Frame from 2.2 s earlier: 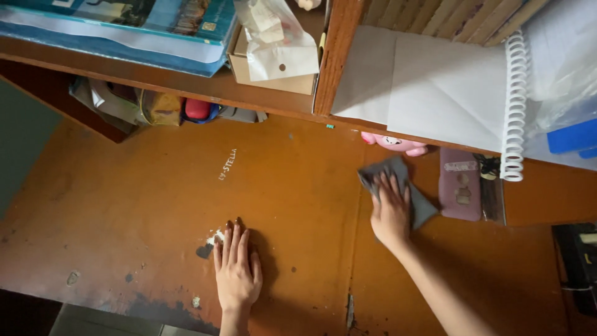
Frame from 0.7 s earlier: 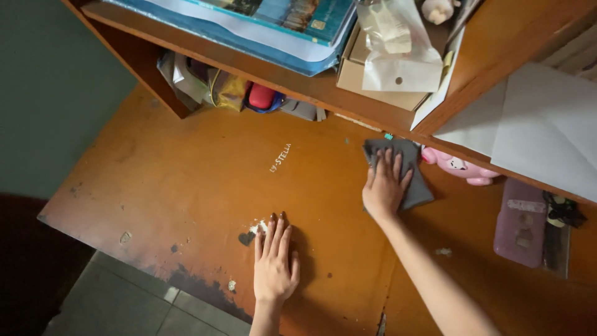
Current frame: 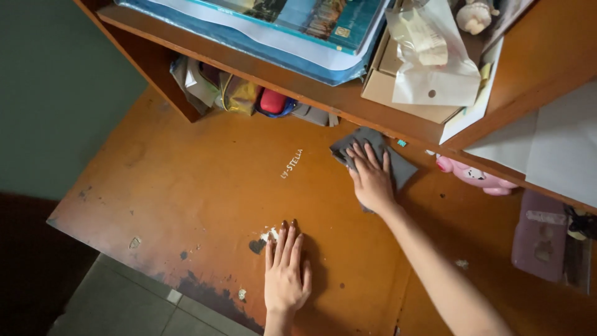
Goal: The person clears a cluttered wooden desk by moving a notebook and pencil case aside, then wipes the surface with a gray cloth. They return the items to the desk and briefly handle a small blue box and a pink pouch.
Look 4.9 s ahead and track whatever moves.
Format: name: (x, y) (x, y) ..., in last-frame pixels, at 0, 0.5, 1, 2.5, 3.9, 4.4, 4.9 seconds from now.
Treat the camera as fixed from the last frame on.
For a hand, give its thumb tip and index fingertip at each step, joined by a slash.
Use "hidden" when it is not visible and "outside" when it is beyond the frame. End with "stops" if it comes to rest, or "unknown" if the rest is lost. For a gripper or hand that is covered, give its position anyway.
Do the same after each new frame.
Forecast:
gray cloth: (373, 166) (351, 184) (346, 183) (422, 249) (331, 302) (273, 284) (356, 320)
left hand: (307, 261)/(301, 234) (303, 260)/(298, 234) (302, 259)/(297, 232) (240, 326)/(221, 296) outside outside outside/(234, 309)
right hand: (350, 174)/(345, 155) (333, 204)/(323, 182) (327, 192)/(321, 173) (385, 252)/(382, 240) (296, 296)/(305, 273) (253, 304)/(237, 290) (342, 322)/(340, 299)

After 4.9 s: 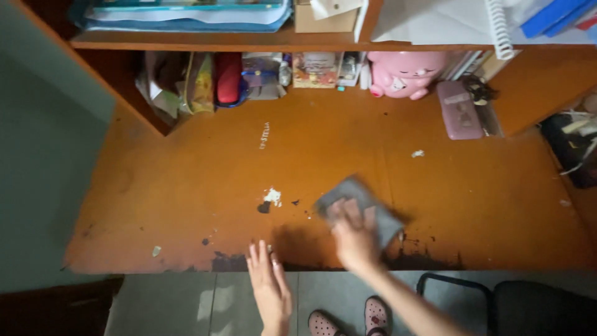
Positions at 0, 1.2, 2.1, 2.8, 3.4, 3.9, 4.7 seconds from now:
gray cloth: (359, 215) (428, 238) (474, 191) (471, 194) (588, 240) (572, 173) (558, 185)
left hand: (277, 263)/(265, 243) (354, 242)/(335, 217) (360, 245)/(342, 219) (437, 238)/(426, 210) (473, 227)/(466, 201) stops
right hand: (350, 223)/(342, 205) (415, 249)/(406, 231) (450, 202)/(442, 186) (456, 212)/(445, 196) (555, 244)/(551, 224) (545, 176)/(550, 159) (531, 190)/(530, 171)

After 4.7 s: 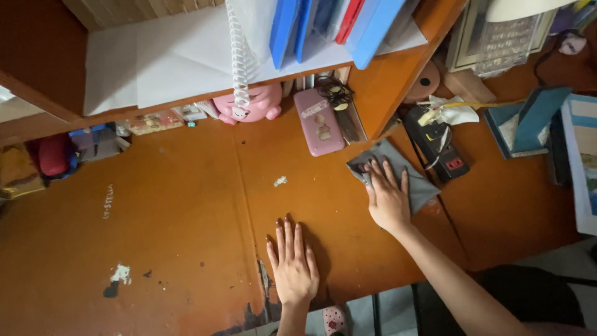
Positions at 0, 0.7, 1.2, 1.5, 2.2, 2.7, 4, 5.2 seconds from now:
gray cloth: (392, 179) (360, 175) (359, 230) (327, 186) (291, 203) (292, 233) (208, 299) (238, 284)
left hand: (309, 247)/(297, 223) (308, 245)/(296, 220) (301, 245)/(287, 222) (257, 264)/(245, 247) outside outside/(155, 321) outside/(144, 323) (221, 328)/(201, 299)
right hand: (370, 189)/(367, 169) (341, 190)/(336, 169) (336, 243)/(328, 222) (307, 205)/(302, 184) (273, 221)/(263, 200) (284, 256)/(260, 244) (205, 323)/(177, 315) (258, 267)/(230, 268)

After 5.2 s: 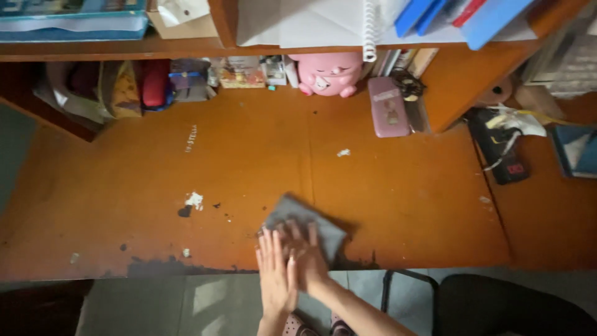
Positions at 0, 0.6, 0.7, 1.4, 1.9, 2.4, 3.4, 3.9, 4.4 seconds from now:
gray cloth: (304, 231) (412, 190) (444, 195) (296, 191) (326, 119) (361, 142) (480, 220) (454, 162) (419, 200)
left hand: (292, 259)/(277, 231) (330, 237)/(313, 208) (335, 236)/(319, 204) (294, 211)/(274, 186) (293, 170)/(282, 146) (333, 169)/(320, 148) (346, 187)/(339, 159) (329, 201)/(317, 174) (315, 205)/(310, 177)
right hand: (322, 222)/(301, 215) (387, 199)/(390, 181) (417, 200)/(420, 183) (279, 217)/(268, 195) (303, 129)/(302, 116) (345, 155)/(343, 131) (452, 214)/(458, 199) (427, 163)/(433, 146) (392, 205)/(393, 185)

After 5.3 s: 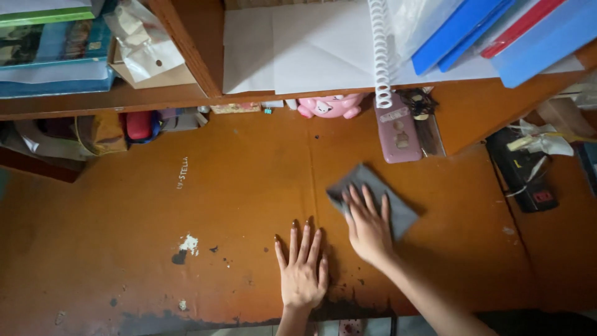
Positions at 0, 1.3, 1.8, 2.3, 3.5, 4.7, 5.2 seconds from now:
gray cloth: (371, 203) (281, 157) (245, 265) (251, 145) (197, 186) (111, 330) outside
left hand: (325, 257)/(319, 229) (201, 255)/(181, 229) (195, 258)/(179, 235) (181, 266)/(166, 245) (111, 321)/(71, 329) outside outside
right hand: (348, 218)/(343, 197) (262, 168)/(261, 148) (231, 298)/(214, 290) (235, 163)/(225, 146) (187, 208)/(175, 189) outside outside

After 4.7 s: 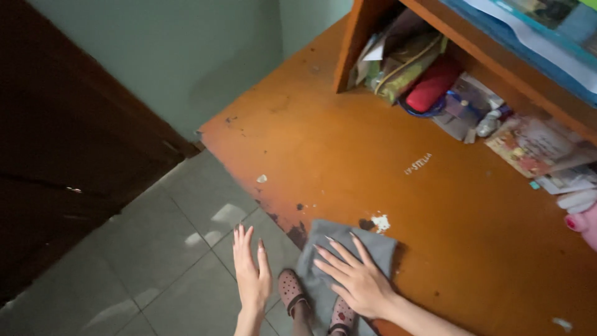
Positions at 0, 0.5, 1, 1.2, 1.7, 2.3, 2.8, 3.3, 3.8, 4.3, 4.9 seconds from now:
gray cloth: (347, 259) (311, 226) (284, 195) (290, 189) (441, 223) (396, 235) (418, 183) (334, 222) (481, 174) (446, 186) (401, 177)
left hand: (260, 246)/(253, 227) (247, 245)/(240, 227) (244, 242)/(239, 222) (260, 235)/(252, 214) (312, 222)/(293, 198) (325, 210)/(301, 189) (321, 209)/(293, 190) (307, 214)/(279, 194) (337, 194)/(317, 171) stops
right hand: (328, 283)/(313, 258) (290, 250)/(280, 227) (260, 216)/(254, 196) (265, 207)/(262, 186) (411, 216)/(421, 199) (371, 242)/(362, 225) (396, 192)/(398, 168) (323, 249)/(304, 223) (452, 165)/(460, 150) (415, 196)/(408, 178) (384, 185)/(394, 158)

